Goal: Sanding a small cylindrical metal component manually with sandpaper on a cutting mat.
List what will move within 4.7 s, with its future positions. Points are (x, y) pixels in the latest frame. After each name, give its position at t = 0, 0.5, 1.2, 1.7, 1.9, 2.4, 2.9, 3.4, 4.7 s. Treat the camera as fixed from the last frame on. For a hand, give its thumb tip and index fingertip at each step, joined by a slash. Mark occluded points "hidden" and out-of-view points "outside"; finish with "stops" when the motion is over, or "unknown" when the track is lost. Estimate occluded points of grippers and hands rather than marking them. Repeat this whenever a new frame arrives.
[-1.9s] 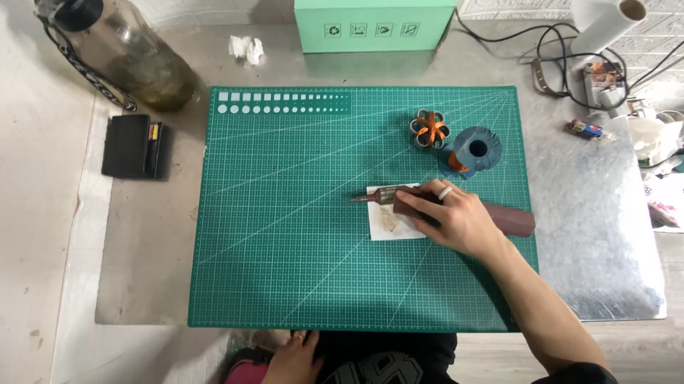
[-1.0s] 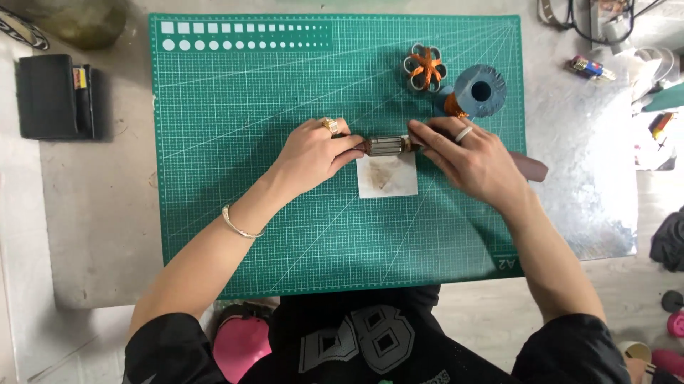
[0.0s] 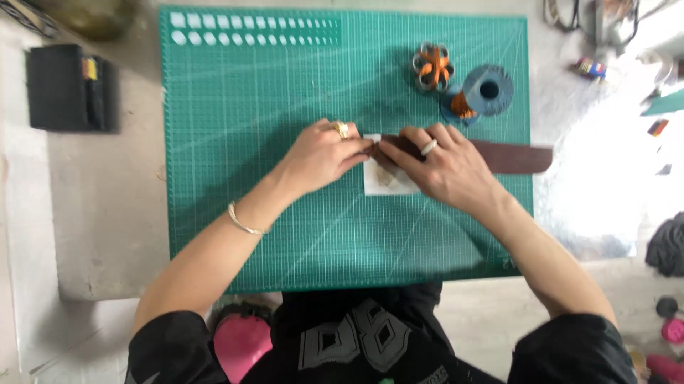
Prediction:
dark red sandpaper strip: (470, 155) (476, 162) (462, 161) (466, 170) (471, 162) (458, 169) (454, 164) (455, 162) (445, 163)
right hand: (401, 159)/(387, 148) (403, 164)/(389, 153) (399, 170)/(389, 150) (421, 173)/(399, 151) (438, 157)/(420, 136) (428, 167)/(406, 154) (401, 181)/(397, 155) (400, 179)/(396, 153) (395, 178)/(389, 155)

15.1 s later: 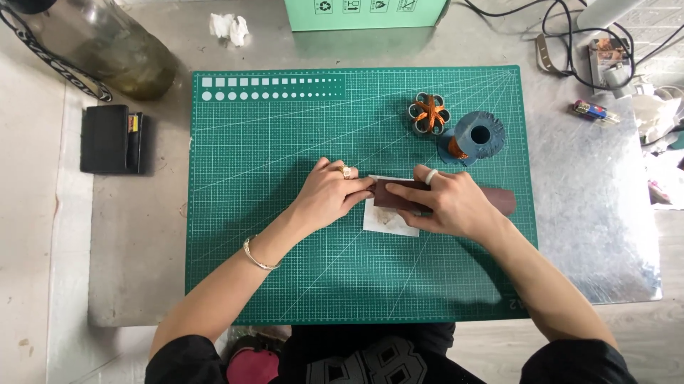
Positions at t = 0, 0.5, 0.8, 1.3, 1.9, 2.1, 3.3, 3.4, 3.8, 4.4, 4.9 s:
dark red sandpaper strip: (446, 197) (446, 197) (444, 197) (445, 199) (445, 201) (442, 199) (440, 197) (440, 196) (441, 199) (440, 197) (458, 190)
right hand: (401, 214)/(392, 195) (402, 214)/(392, 195) (402, 213)/(392, 193) (402, 216)/(395, 196) (401, 216)/(393, 195) (398, 215)/(391, 195) (399, 214)/(388, 191) (397, 212)/(386, 191) (397, 214)/(388, 192) (398, 212)/(391, 190) (414, 201)/(404, 180)

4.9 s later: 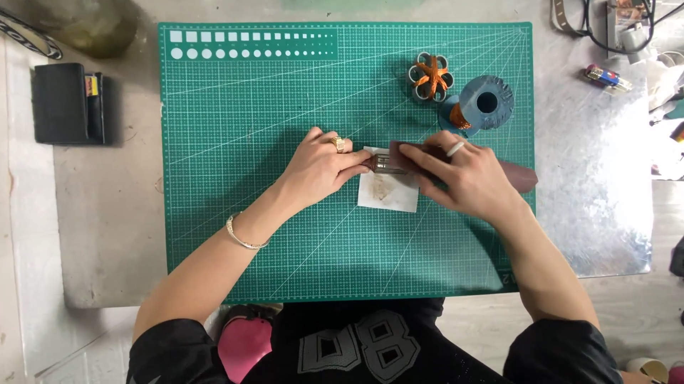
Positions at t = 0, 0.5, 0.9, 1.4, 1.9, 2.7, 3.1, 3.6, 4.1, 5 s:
dark red sandpaper strip: (463, 166) (473, 163) (474, 170) (455, 182) (446, 173) (449, 170) (457, 171) (449, 169) stops
right hand: (414, 177)/(404, 154) (418, 172)/(407, 147) (424, 169)/(412, 147) (399, 195)/(390, 178) (394, 188)/(382, 172) (396, 189)/(379, 172) (404, 190)/(387, 173) stops

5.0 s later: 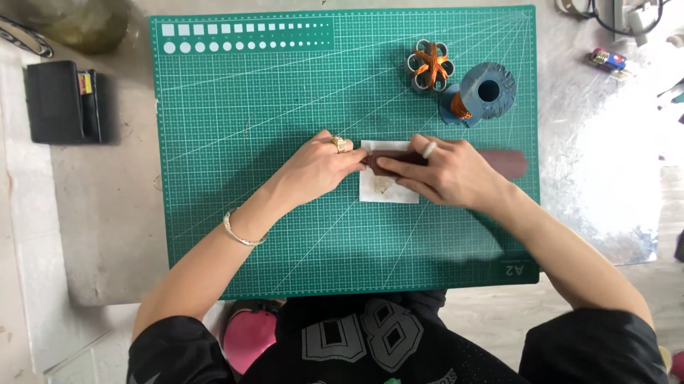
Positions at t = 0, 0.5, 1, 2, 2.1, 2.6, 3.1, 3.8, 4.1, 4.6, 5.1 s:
dark red sandpaper strip: (449, 163) (459, 165) (476, 167) (456, 175) (451, 172) (451, 170) (463, 176) (449, 169) (463, 171) (450, 172) (454, 172)
right hand: (400, 181)/(385, 167) (410, 183)/(393, 168) (428, 182)/(412, 165) (405, 191)/(391, 173) (398, 187)/(384, 170) (399, 187)/(385, 170) (415, 192)/(396, 175) (396, 187)/(381, 172) (407, 187)/(390, 169) (395, 189)/(380, 170) (401, 186)/(384, 166)

